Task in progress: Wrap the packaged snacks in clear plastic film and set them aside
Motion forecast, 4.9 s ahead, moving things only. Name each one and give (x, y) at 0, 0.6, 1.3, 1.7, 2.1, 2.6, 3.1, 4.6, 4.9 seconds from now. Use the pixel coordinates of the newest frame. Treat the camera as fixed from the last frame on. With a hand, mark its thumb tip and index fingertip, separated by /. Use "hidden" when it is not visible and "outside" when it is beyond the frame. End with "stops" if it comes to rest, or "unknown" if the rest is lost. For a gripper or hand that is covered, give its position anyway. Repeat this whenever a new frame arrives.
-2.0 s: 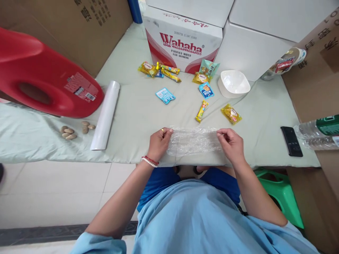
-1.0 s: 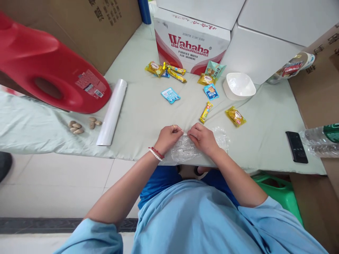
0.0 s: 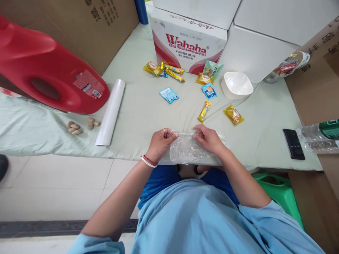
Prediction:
clear plastic film sheet: (193, 147) (193, 143) (199, 146) (199, 148) (201, 147) (195, 144) (194, 143) (192, 149) (191, 149)
left hand: (181, 134)/(174, 137) (178, 134)/(175, 136) (182, 138)/(178, 139) (184, 140)/(180, 141) (182, 136)/(180, 138) (172, 132)/(169, 134) (182, 124)/(171, 123) (178, 145)/(175, 131) (176, 131)/(177, 139)
right hand: (194, 137)/(193, 131) (207, 131)/(206, 132) (185, 128)/(182, 123) (183, 131)/(179, 131) (183, 133)/(180, 134) (190, 141)/(186, 142) (192, 162)/(186, 163) (186, 132)/(184, 134) (189, 129)/(188, 133)

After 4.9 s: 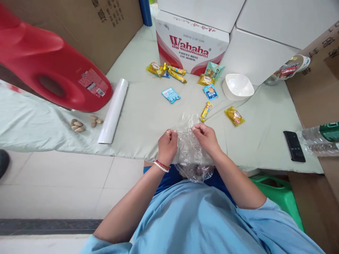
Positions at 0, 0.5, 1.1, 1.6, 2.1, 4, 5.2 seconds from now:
clear plastic film sheet: (192, 148) (188, 143) (189, 138) (187, 135) (188, 134) (185, 136) (183, 136)
blue biscuit packet: (210, 92) (210, 92) (210, 92) (210, 92) (210, 92) (210, 92) (169, 96)
yellow stick snack: (206, 111) (206, 111) (206, 111) (206, 111) (216, 107) (224, 96) (224, 96)
mint green snack packet: (215, 71) (215, 71) (215, 71) (215, 71) (215, 71) (218, 79) (223, 80)
left hand: (177, 130)/(178, 138) (160, 128)/(159, 127) (174, 135)/(178, 128) (176, 124)/(173, 113) (177, 125)/(174, 113) (173, 128)/(172, 115) (173, 128)/(172, 115)
right hand: (190, 129)/(189, 133) (213, 127)/(212, 130) (207, 132)/(209, 125) (220, 113)/(217, 117) (221, 111)/(218, 107) (224, 68)/(227, 69) (172, 92)/(175, 94)

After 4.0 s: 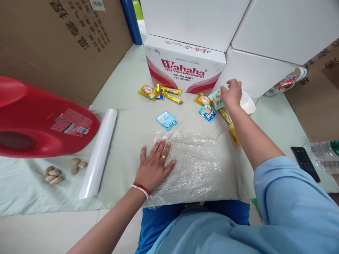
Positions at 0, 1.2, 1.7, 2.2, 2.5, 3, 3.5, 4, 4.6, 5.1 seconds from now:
blue biscuit packet: (208, 113) (166, 120) (184, 118) (203, 114) (184, 153) (188, 157) (198, 150) (187, 162) (187, 158) (186, 159)
blue biscuit packet: (167, 120) (167, 120) (183, 117) (201, 114) (182, 156) (183, 160) (184, 162) (184, 162) (184, 162) hidden
mint green snack packet: (218, 99) (225, 101) stops
right hand: (223, 87)/(226, 86) (169, 117)/(173, 117) unknown

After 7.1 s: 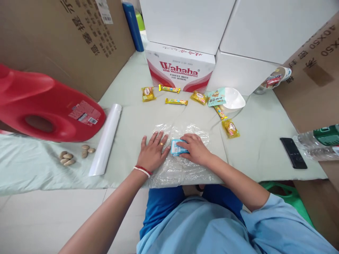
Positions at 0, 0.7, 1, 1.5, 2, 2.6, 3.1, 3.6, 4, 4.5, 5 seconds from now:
clear plastic film sheet: (180, 157) (181, 156) (181, 156) (181, 153) (178, 142) (186, 140) (176, 147) (180, 149) (187, 148) (191, 147) (191, 147)
blue biscuit packet: (180, 147) (183, 146) (183, 147) (184, 148) (184, 148) (186, 147) (180, 147) (183, 147) (185, 148) (190, 147) (190, 147)
left hand: (169, 146)/(169, 135) (166, 145)/(166, 133) (153, 156)/(161, 143) (150, 179)/(153, 180) (144, 137)/(142, 134) (178, 151)/(185, 146) (177, 152)/(179, 154) (157, 134)/(155, 136) (179, 148)/(177, 152) (182, 147)/(182, 144) (188, 151)/(193, 143)
right hand: (180, 157)/(176, 145) (182, 156)/(178, 145) (190, 160)/(186, 149) (206, 177)/(201, 179) (203, 137)/(202, 139) (182, 129)/(181, 123) (185, 151)/(180, 150) (187, 157)/(176, 156) (185, 162)/(179, 162) (198, 144)/(201, 141) (200, 143)/(205, 143)

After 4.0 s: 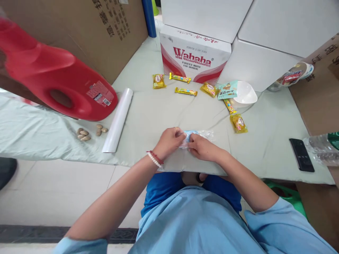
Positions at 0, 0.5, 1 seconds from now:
left hand: (185, 135)/(183, 140) (188, 137)/(188, 133) (193, 140)/(199, 134)
right hand: (190, 151)/(183, 150) (204, 135)/(206, 133) (205, 134)/(210, 135)

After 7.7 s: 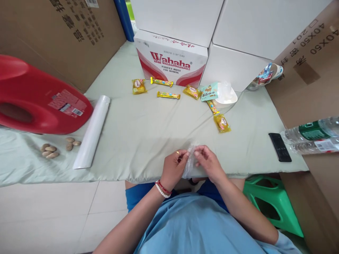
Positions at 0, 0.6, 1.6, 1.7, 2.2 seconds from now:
crumpled piece of clear film: (190, 161) (190, 152) (188, 151) (187, 151) (189, 155)
left hand: (190, 153)/(190, 156) (178, 148)/(179, 152) (179, 160)/(176, 163) (175, 159)/(173, 162) (193, 165)/(179, 146)
right hand: (195, 150)/(197, 152) (205, 147)/(207, 150) (201, 154)/(202, 155) stops

